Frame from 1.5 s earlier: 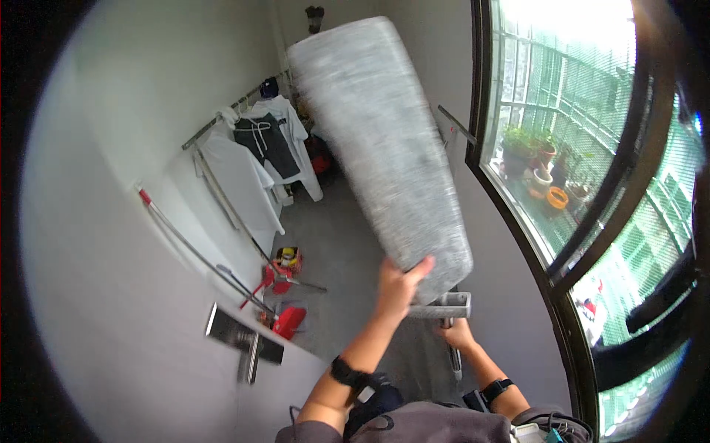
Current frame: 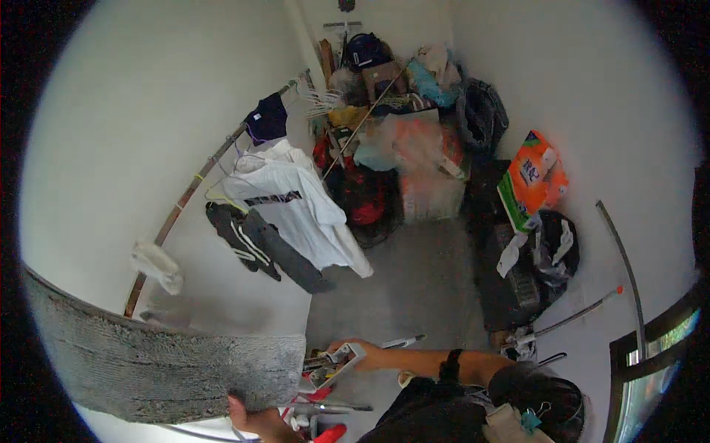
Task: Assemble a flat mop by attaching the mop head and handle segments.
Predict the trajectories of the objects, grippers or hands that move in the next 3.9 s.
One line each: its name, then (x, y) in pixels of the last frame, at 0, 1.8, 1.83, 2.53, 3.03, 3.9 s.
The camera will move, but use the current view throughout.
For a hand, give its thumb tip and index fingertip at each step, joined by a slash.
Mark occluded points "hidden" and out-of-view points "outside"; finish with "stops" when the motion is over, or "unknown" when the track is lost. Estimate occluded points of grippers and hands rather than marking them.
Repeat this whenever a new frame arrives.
flat mop with rectangular gray pad and wringer: (266, 371) (335, 248) (336, 256) (341, 247) (355, 181) (437, 134)
left hand: (224, 403)/(220, 372) (316, 226)/(312, 237) (322, 235)/(318, 249) (342, 245)/(334, 253) (353, 165)/(342, 167) (418, 109)/(417, 105)
right hand: (339, 369)/(326, 354) (406, 257)/(393, 253) (411, 255)/(397, 253) (382, 237)/(372, 237) (394, 209)/(388, 200) (417, 175)/(416, 171)

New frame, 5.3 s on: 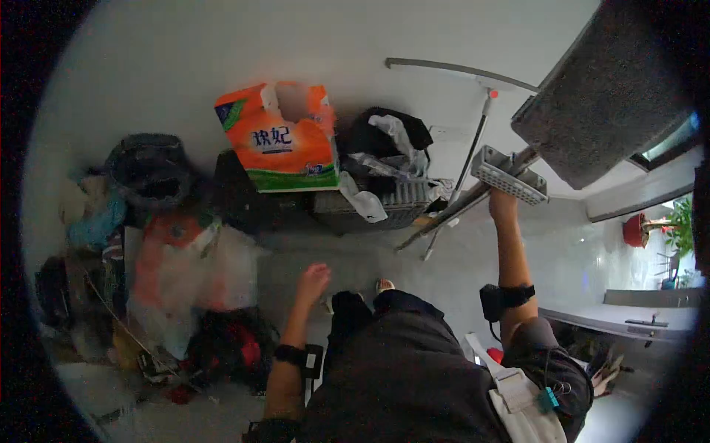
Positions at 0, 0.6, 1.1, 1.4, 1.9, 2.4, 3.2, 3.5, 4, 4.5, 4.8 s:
flat mop with rectangular gray pad and wringer: (519, 163) (478, 122) (480, 114) (503, 138) (478, 157) hidden hidden hidden hidden hidden hidden
left hand: (326, 273)/(325, 266) (284, 307)/(283, 302) (283, 307)/(283, 300) (298, 303)/(297, 296) (297, 327)/(294, 321) (278, 350)/(277, 345) (266, 356)/(266, 354) (264, 364)/(266, 364) (247, 377)/(246, 375) (210, 373)/(210, 373) (213, 376)/(208, 375)
right hand: (490, 176)/(492, 165) (463, 136)/(467, 128) (444, 131)/(454, 115) (448, 171)/(449, 159) (440, 212)/(441, 204) (397, 220)/(388, 224) (196, 337)/(193, 340) (172, 331)/(171, 332) (177, 288)/(176, 292) (160, 304)/(160, 306) (144, 314)/(146, 317)

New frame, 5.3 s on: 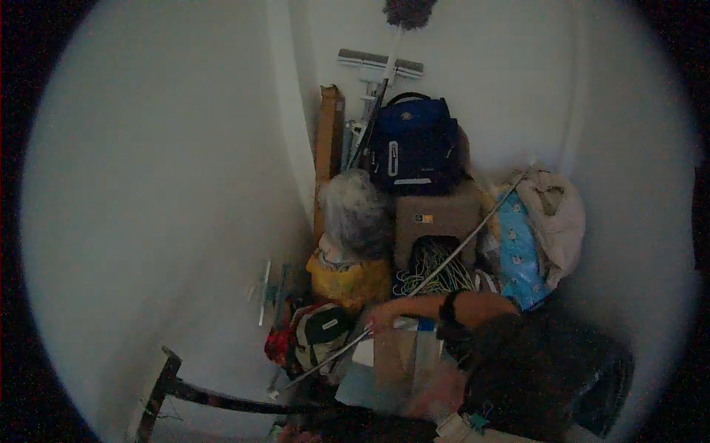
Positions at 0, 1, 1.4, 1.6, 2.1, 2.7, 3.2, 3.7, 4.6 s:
butterfly-head mop with blue and steel handle: (353, 142) (353, 142) (370, 132) (373, 129) (356, 134) (351, 133) (371, 118) (354, 130) (351, 119)
left hand: (316, 440)/(319, 429) outside outside outside outside outside outside outside outside
right hand: (377, 328)/(369, 328) (359, 153)/(364, 150) (373, 118)/(391, 117) (369, 118)/(380, 114) (354, 124)/(368, 114) (352, 119)/(360, 117) (391, 54)/(395, 43) (370, 71)/(378, 67) (350, 113)/(358, 108)

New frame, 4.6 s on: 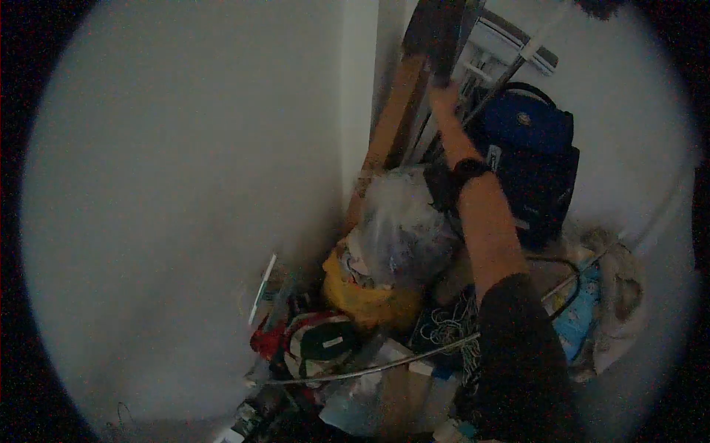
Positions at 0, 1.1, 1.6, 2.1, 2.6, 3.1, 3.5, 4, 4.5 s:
butterfly-head mop with blue and steel handle: (439, 94) hidden hidden hidden outside outside hidden hidden hidden

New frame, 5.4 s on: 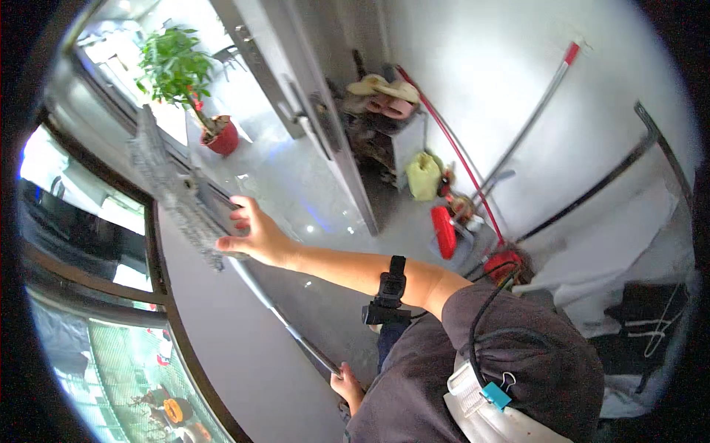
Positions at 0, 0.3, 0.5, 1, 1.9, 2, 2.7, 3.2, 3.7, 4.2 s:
butterfly-head mop with blue and steel handle: (236, 264) (247, 268) (248, 258) (219, 199) (218, 207) (220, 207) (214, 192) (221, 166) (221, 174) (215, 147)
left hand: (342, 363)/(345, 374) (328, 360)/(329, 375) (316, 352)/(319, 364) (273, 311)/(273, 325) (260, 306)/(263, 312) (261, 307)/(265, 314) (241, 268)/(242, 275) (233, 263)/(232, 272) (232, 255)/(230, 265) (230, 278)/(225, 284)
right hand: (221, 246)/(236, 197) (213, 219)/(230, 197) (218, 198)/(223, 186) (216, 127)/(210, 133) (225, 133)/(236, 136) (230, 133)/(241, 136) (231, 146)/(235, 146) (213, 151)/(218, 156) (210, 172)/(214, 173) (208, 137)/(211, 138)

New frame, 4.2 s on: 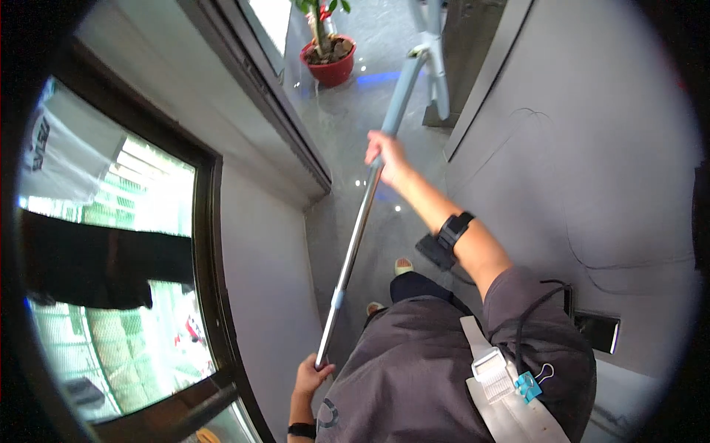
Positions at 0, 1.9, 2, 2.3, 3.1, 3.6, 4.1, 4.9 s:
butterfly-head mop with blue and steel handle: (378, 166) (337, 176) (335, 177) (342, 154) (381, 140) (400, 155) (367, 171) (382, 84)
left hand: (333, 365)/(323, 368) (320, 329)/(312, 339) (318, 329)/(309, 339) (325, 334)/(312, 335) (325, 360)/(319, 362) (329, 359)/(324, 366) (335, 326)/(329, 333) (325, 293)/(316, 303)
right hand: (371, 135)/(375, 142) (367, 125)/(368, 119) (367, 125)/(367, 118) (389, 92)/(381, 89) (450, 51)/(437, 48) (472, 42)/(459, 40) (398, 120)/(399, 101) (378, 62)/(379, 70)

